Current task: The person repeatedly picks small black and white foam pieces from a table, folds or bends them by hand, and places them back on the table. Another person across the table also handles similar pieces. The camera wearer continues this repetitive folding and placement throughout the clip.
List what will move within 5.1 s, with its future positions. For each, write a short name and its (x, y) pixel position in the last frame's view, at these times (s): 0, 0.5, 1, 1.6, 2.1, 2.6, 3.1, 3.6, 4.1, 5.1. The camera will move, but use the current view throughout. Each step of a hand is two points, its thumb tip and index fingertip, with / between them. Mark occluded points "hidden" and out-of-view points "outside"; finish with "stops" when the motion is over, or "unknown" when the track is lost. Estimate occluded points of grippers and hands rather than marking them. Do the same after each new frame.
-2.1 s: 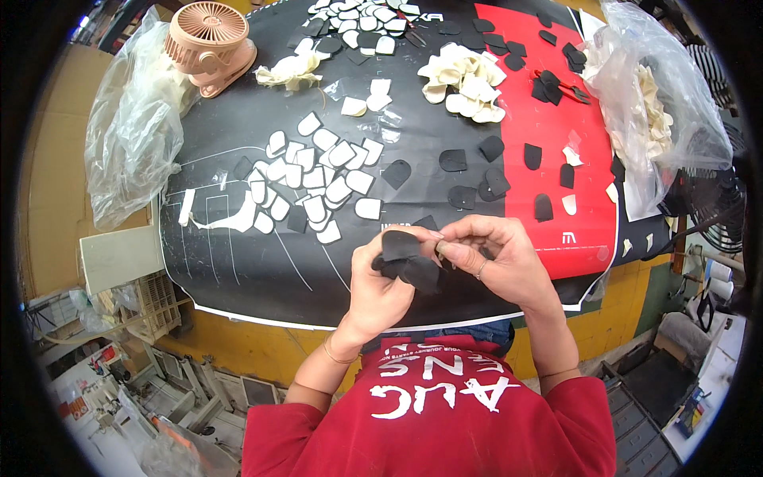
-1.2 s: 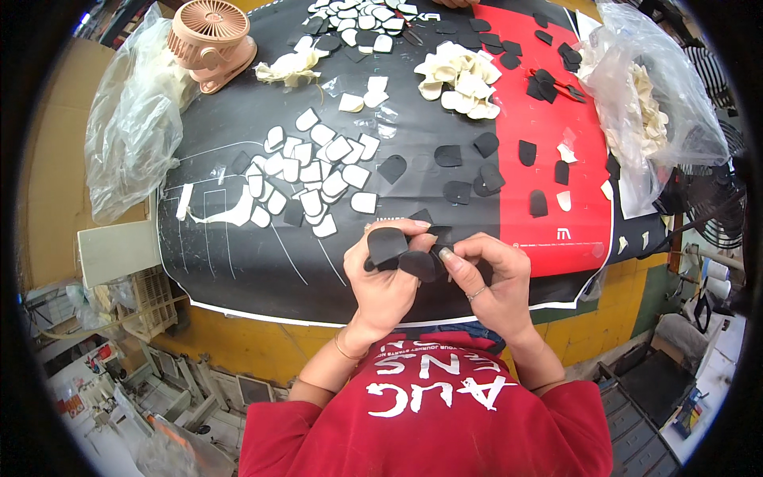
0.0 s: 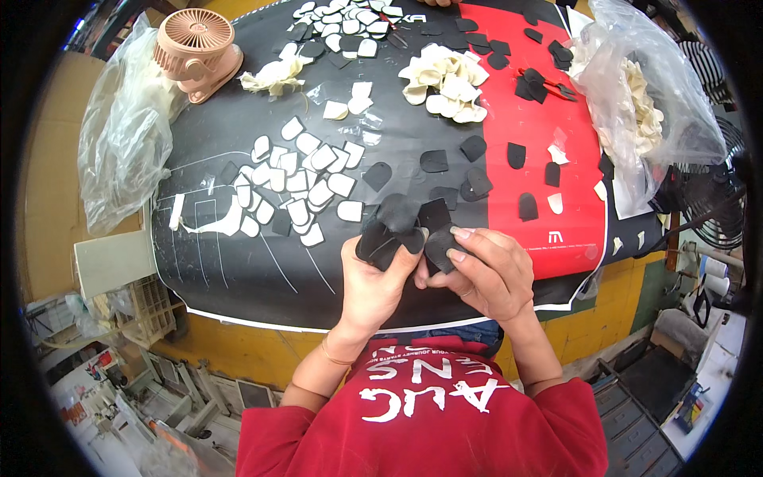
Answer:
bunch of black foam pieces: (398, 233) (384, 243) (406, 257) (395, 266) (408, 250) (409, 262) (340, 232) (342, 232) (376, 227) (443, 257)
black foam piece: hidden hidden hidden hidden hidden hidden hidden (405, 133) (402, 150) (402, 150)
black foam piece: hidden hidden (466, 259) (522, 238) (481, 234) stops
left hand: (421, 239)/(426, 235) (414, 246)/(417, 251) (407, 261)/(416, 258) (407, 273)/(413, 260) (427, 269)/(426, 243) (426, 268)/(422, 250) (339, 204)/(348, 219) (327, 207)/(353, 224) (390, 214)/(405, 222) (437, 265)/(450, 232)
right hand: (443, 267)/(453, 253) (432, 262)/(452, 243) (447, 279)/(436, 264) (529, 222)/(520, 220) (452, 265)/(451, 248) (458, 279)/(456, 265) (449, 319)/(442, 311) (423, 149)/(412, 135) (411, 244)/(412, 218) (488, 201)/(492, 183)

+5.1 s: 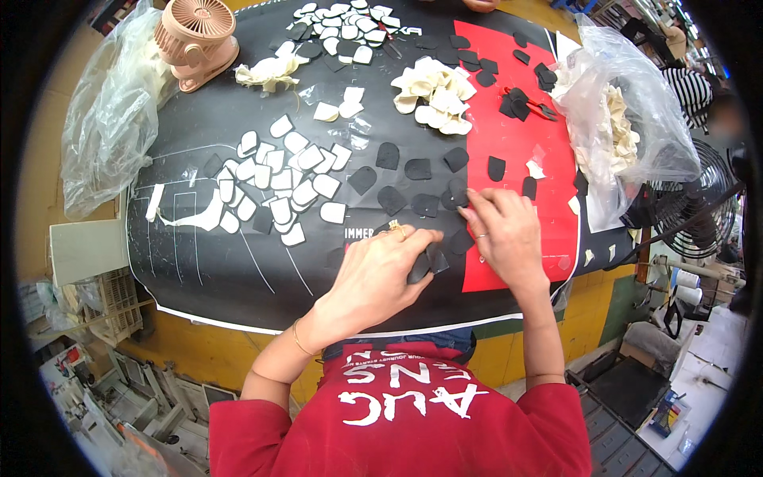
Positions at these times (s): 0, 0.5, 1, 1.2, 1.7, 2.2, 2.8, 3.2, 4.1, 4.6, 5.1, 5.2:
bunch of black foam pieces: (422, 262) (396, 223) (433, 244) (433, 254) (443, 216) (410, 253) (449, 270) (434, 245) (424, 242) (382, 206) (439, 235) (430, 243)
black foam piece: (459, 190) (462, 185) (467, 212) (492, 183) (476, 186) stops
black foam piece: hidden hidden hidden hidden hidden hidden hidden (463, 240) (454, 239) (482, 180) (501, 135) (501, 135)
left hand: (416, 270)/(430, 238) (427, 225)/(425, 216) (465, 242)/(456, 244) (466, 249)/(457, 249) (451, 220)/(444, 204) (433, 255)/(435, 225) (432, 247)/(459, 231) (432, 233)/(449, 218) (441, 223)/(429, 229) (377, 180)/(385, 190) (460, 245)/(451, 234) (463, 253)/(454, 241)
right hand: (467, 210)/(472, 193) (465, 204)/(469, 195) (485, 213)/(488, 199) (505, 194)/(504, 188) (501, 197)/(498, 178) (473, 233)/(463, 203) (439, 281)/(447, 251) (462, 250)/(466, 241) (444, 253)/(453, 233) (514, 152)/(521, 134) (475, 212)/(463, 195) (461, 233)/(453, 219)

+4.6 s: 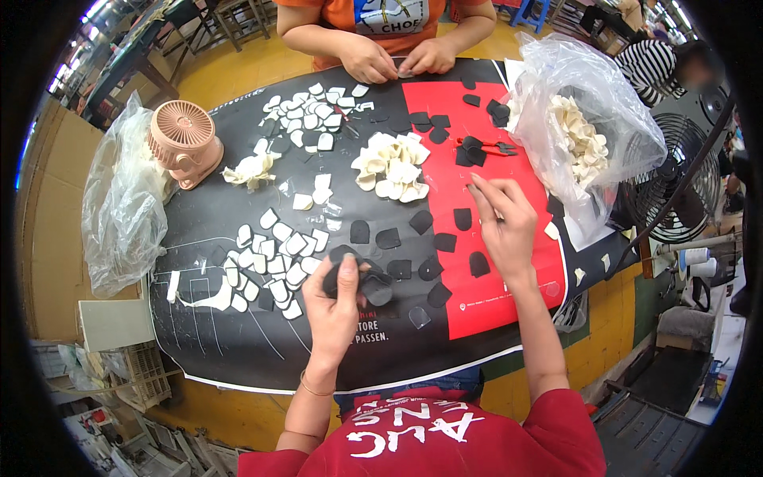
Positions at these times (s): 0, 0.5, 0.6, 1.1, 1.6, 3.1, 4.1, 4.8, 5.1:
bunch of black foam pieces: (358, 278) (412, 294) (406, 302) (424, 324) (438, 318) (404, 309) (438, 330) (395, 329) (305, 325)
black foam piece: (444, 236) (459, 187) stops
black foam piece: hidden (427, 286) (424, 289) (484, 271) (531, 254) stops
black foam piece: hidden hidden hidden hidden hidden hidden hidden (484, 325) (519, 242)
black foam piece: hidden hidden hidden hidden (459, 323) (470, 283) stops
left hand: (348, 257)/(359, 263) (432, 300)/(424, 291) (435, 306)/(427, 297) (417, 297)/(434, 316) (457, 310)/(457, 308) (416, 296)/(417, 304) (434, 306)/(458, 296) (384, 303)/(396, 312) (269, 303)/(313, 312)
right hand: (472, 201)/(475, 182) (438, 269)/(427, 255) (428, 290)/(420, 278) (555, 261)/(561, 246) (468, 322)/(470, 306) (457, 321)/(468, 307) (518, 275)/(530, 279) (504, 319)/(496, 331) (526, 259)/(529, 250)

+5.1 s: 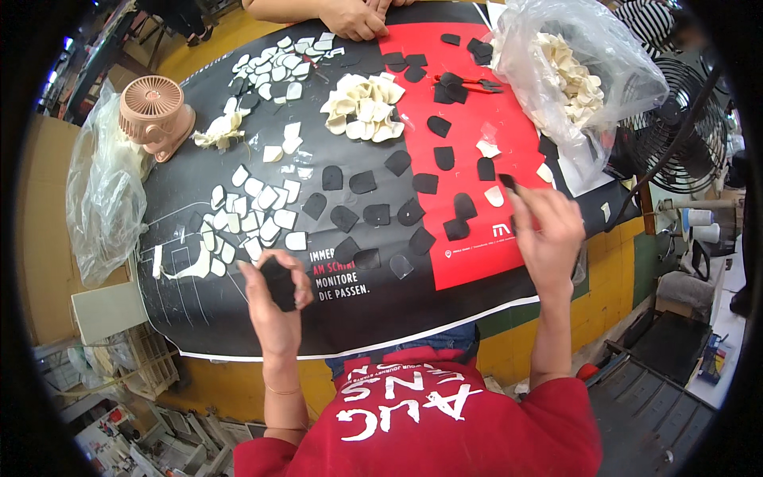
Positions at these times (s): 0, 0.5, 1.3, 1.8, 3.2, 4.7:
bunch of black foam pieces: (278, 283) (348, 277) (434, 251) (421, 274) (392, 249) (530, 145)
black foam piece: (508, 182) (460, 178) stops
black foam piece: (465, 206) (465, 206) (475, 216) (441, 225) (479, 200) (477, 201)
black foam piece: (457, 229) (457, 229) (459, 245) hidden (452, 246) (452, 246)
left hand: (238, 262)/(286, 268) (334, 262)/(368, 263) (452, 243)/(448, 229) (434, 252)/(433, 231) (412, 238)/(413, 234) (392, 274)/(382, 241)
right hand: (518, 202)/(520, 191) (470, 210)/(483, 198) (485, 226)/(481, 202) (459, 246)/(485, 199) (487, 211)/(490, 205) (526, 146)/(526, 129)

